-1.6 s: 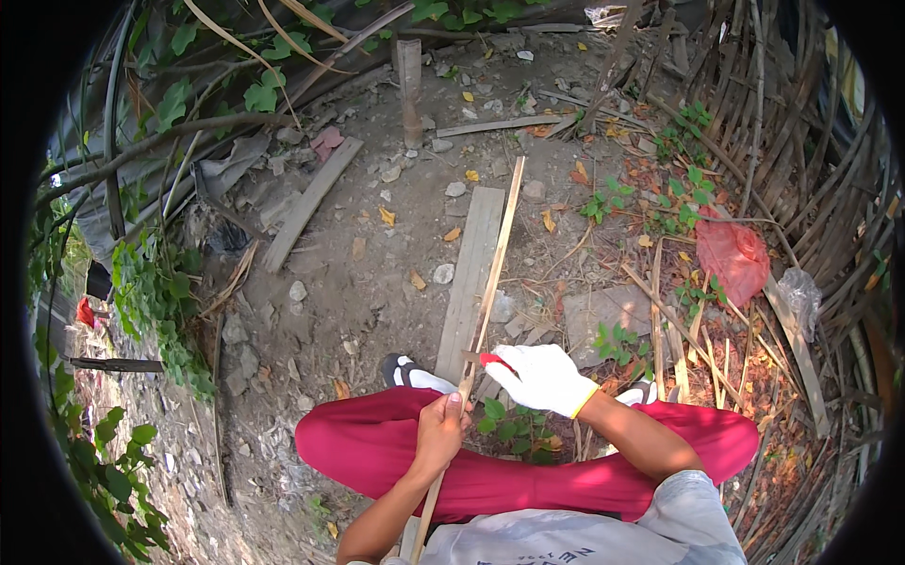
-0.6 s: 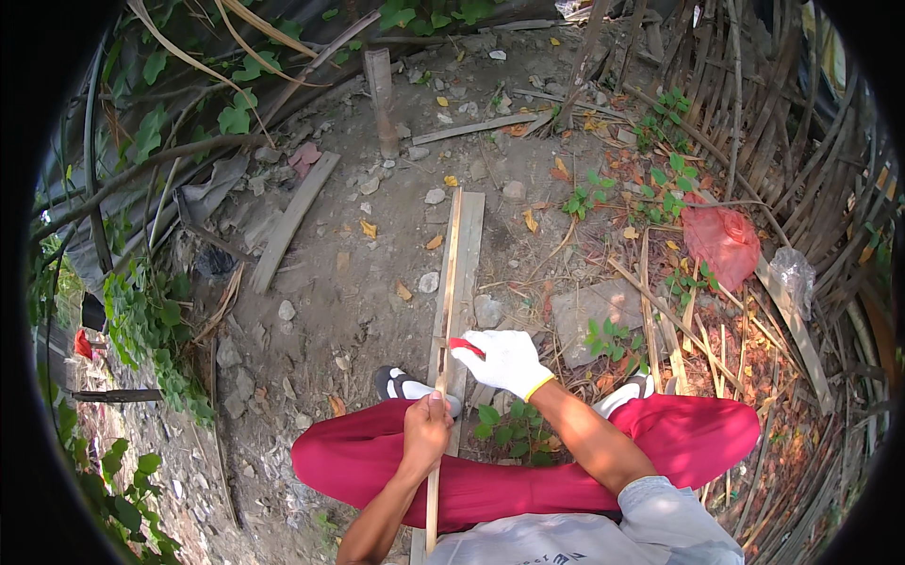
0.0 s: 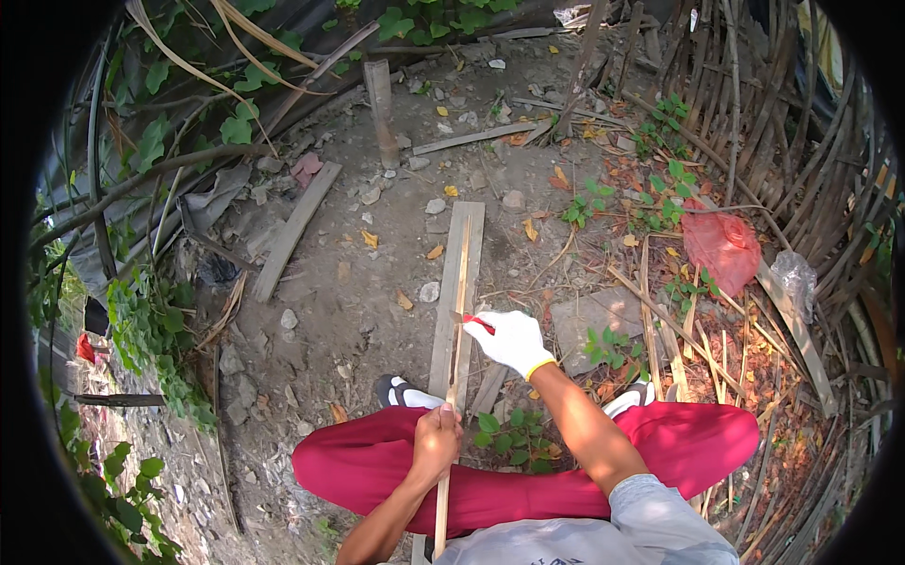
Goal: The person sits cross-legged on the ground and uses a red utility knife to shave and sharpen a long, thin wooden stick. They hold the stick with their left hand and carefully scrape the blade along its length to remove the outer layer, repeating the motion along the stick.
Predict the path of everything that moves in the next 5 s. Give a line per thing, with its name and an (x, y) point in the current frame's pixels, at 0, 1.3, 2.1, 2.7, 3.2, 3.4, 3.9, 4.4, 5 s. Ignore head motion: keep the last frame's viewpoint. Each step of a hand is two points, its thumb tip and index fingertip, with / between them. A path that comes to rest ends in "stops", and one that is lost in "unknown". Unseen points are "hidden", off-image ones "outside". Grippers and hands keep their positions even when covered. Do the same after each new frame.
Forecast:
long thin wooden stick: (452, 384) (451, 425) (456, 428) (428, 394) (423, 393) (422, 391) (439, 378) (447, 385) (464, 384)
red utility knife: (475, 321) (491, 306) (543, 298) (578, 293) (572, 284) (551, 278) (517, 313) (496, 337) (486, 373)
left hand: (445, 404)/(460, 421) (438, 476)/(450, 495) (420, 501)/(427, 516) (411, 468)/(423, 486) (407, 466)/(420, 481) (408, 463)/(422, 478) (424, 448)/(437, 464) (432, 435)/(447, 454) (455, 401)/(461, 421)
right hand: (469, 327)/(477, 325) (482, 306)/(492, 308) (555, 290)/(571, 290) (581, 300)/(589, 291) (576, 286)/(581, 285) (552, 290)/(557, 277) (522, 328)/(522, 297) (501, 353)/(499, 330) (487, 382)/(499, 373)

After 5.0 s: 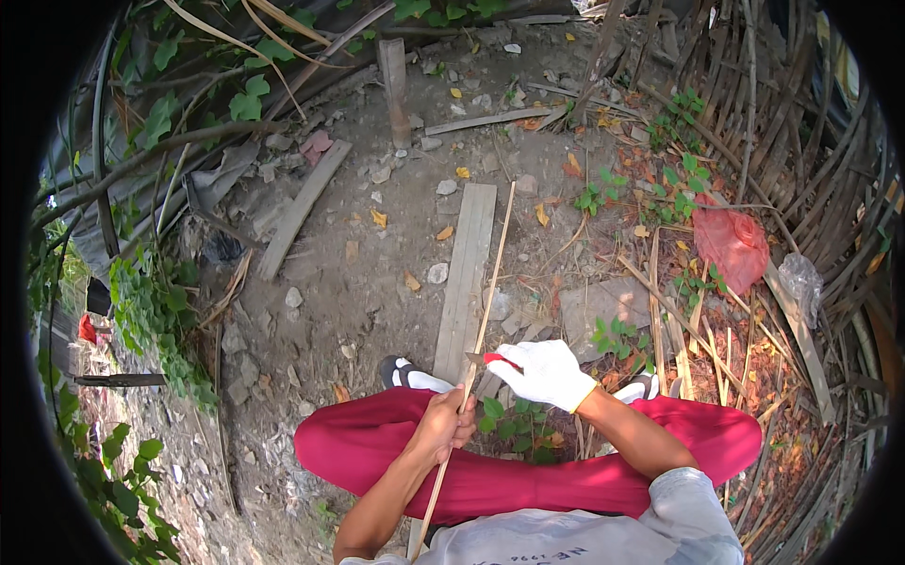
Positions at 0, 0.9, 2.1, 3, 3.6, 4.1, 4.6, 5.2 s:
long thin wooden stick: (472, 370) (488, 385) (468, 378) (421, 386) (451, 373) (474, 381) (489, 407) (435, 391)
red utility knife: (495, 360) (541, 303) (490, 323) (612, 300) (526, 339) (494, 363) (537, 302) (607, 298)
left hand: (462, 387)/(467, 408) (466, 414)/(471, 435) (466, 393)/(471, 410) (415, 430)/(412, 441) (438, 408)/(447, 429) (468, 391)/(473, 410) (474, 439)/(473, 461) (426, 453)/(438, 471)
right hand: (495, 369)/(507, 360) (538, 314)/(552, 313) (510, 324)/(513, 326) (621, 301)/(624, 302) (530, 346)/(537, 341) (513, 357)/(515, 358) (550, 308)/(553, 311) (615, 301)/(617, 303)

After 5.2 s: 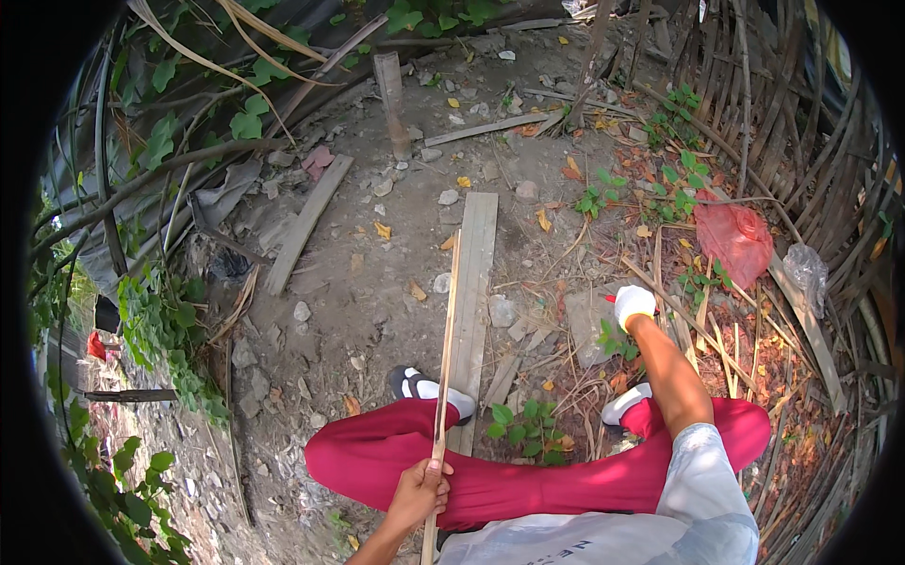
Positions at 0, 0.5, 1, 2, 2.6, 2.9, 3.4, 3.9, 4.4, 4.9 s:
long thin wooden stick: (443, 398) (487, 369) (475, 382) (453, 393) (488, 357) (483, 358) (482, 367) (477, 393) (464, 399) (478, 384)
red utility knife: (611, 298) (505, 366) (490, 364) (572, 297) (510, 356) (513, 354) (502, 351) (511, 300) (567, 301) (495, 370)
left hand: (436, 459)/(448, 477) (472, 394)/(482, 415) (465, 393)/(474, 415) (452, 454)/(453, 465) (469, 399)/(493, 408) (472, 395)/(492, 408) (470, 394)/(482, 414) (463, 431)/(474, 452) (447, 442)/(454, 466) (469, 412)/(475, 434)
right hand: (619, 301)/(621, 303) (518, 371)/(522, 367) (506, 359)/(507, 361) (572, 308)/(583, 307) (511, 361)/(521, 355) (519, 360)/(525, 354) (519, 350)/(521, 348) (528, 303)/(530, 306) (582, 309)/(585, 307) (511, 371)/(514, 368)

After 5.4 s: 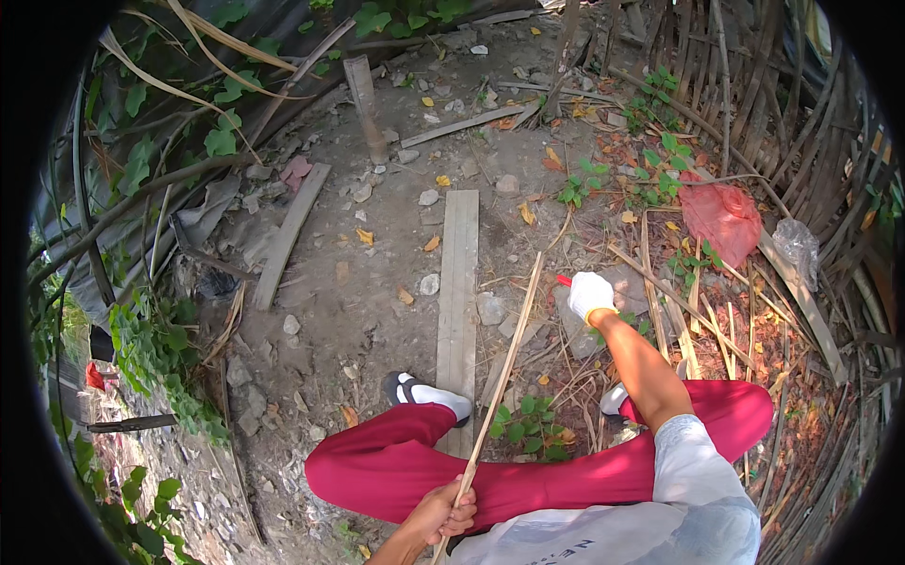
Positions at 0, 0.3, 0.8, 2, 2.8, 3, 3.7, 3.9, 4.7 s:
long thin wooden stick: (492, 410) (453, 388) (467, 379) (483, 423) (471, 367) (473, 373) (499, 406) (481, 419) (390, 352)
red utility knife: (564, 280) (549, 292) (483, 362) (525, 296) (489, 373) (490, 365) (536, 279) (523, 278) (612, 249)
left hand: (459, 470)/(463, 500) (441, 433)/(462, 441) (467, 406)/(477, 423) (469, 488)/(470, 506) (459, 413)/(476, 421) (469, 409)/(480, 413) (486, 462)/(493, 471) (466, 476)/(476, 484) (374, 389)/(367, 388)
right hand: (573, 288)/(577, 288) (543, 307)/(551, 301) (504, 363)/(507, 361) (540, 297)/(542, 298) (505, 374)/(508, 367) (506, 365)/(508, 361) (545, 287)/(548, 288) (536, 280)/(539, 282) (561, 260)/(577, 261)

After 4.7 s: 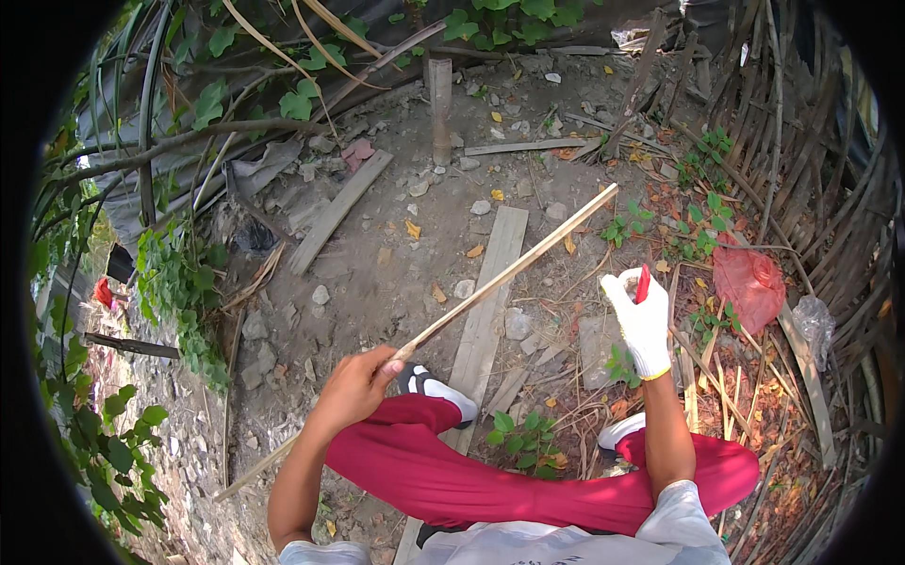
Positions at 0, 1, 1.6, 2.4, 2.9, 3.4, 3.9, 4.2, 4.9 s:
long thin wooden stick: (424, 336) (416, 197) (513, 146) (497, 140) (481, 132) (466, 134) (486, 148) (503, 129) (468, 162)
red utility knife: (643, 284) (603, 326) (598, 325) (592, 327) (589, 328) (580, 332) (547, 339) (530, 311) (648, 312)
left hand: (401, 366)/(393, 365) (392, 292)/(412, 309) (396, 311)/(400, 278) (437, 313)/(430, 308) (417, 308)/(424, 299) (438, 314)/(442, 311) (492, 311)/(489, 289) (510, 234)/(509, 220) (468, 103)/(476, 98)
right hand: (596, 285)/(610, 289) (579, 336)/(582, 334) (570, 327)/(577, 332) (569, 327)/(566, 328) (565, 327)/(561, 330) (557, 332)/(551, 333) (524, 338)/(518, 336) (507, 308)/(503, 290) (625, 296)/(615, 288)

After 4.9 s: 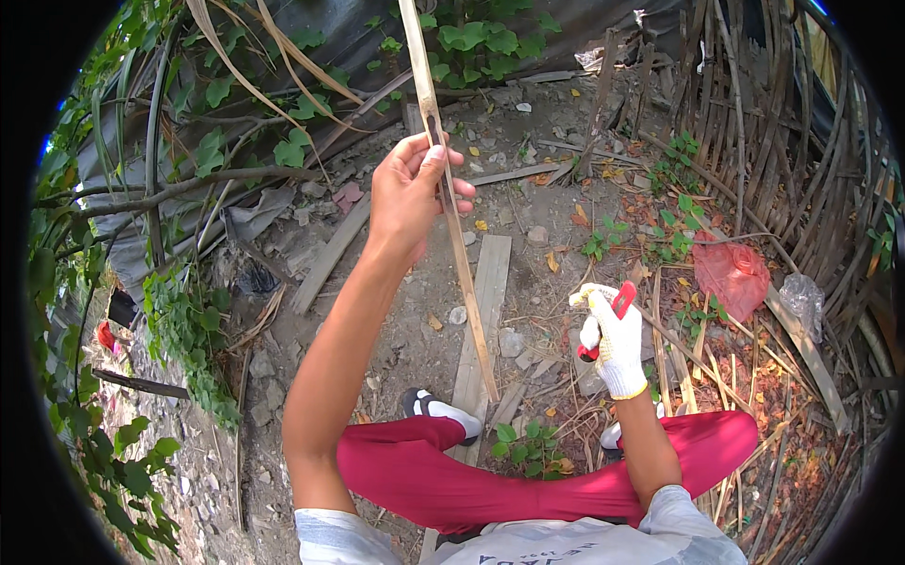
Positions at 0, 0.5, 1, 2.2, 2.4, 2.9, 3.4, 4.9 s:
long thin wooden stick: (447, 195) (454, 251) (490, 375) (455, 373) (481, 386) (484, 380) (482, 373) (523, 378)
red utility knife: (619, 305) (611, 316) (509, 388) (469, 364) (503, 318) (501, 369) (505, 387) (575, 278)
left hand: (442, 147)/(449, 142) (428, 303)/(443, 300) (472, 414)/(489, 420) (451, 406)/(462, 415) (469, 433)/(476, 444) (470, 442)/(482, 448) (477, 420)/(489, 427) (475, 462)/(483, 473)
right hand: (596, 294)/(587, 288) (583, 309)/(580, 314) (510, 390)/(523, 393) (481, 364)/(487, 364) (514, 327)/(519, 330) (507, 370)/(514, 373) (506, 390)/(518, 391) (577, 287)/(582, 290)

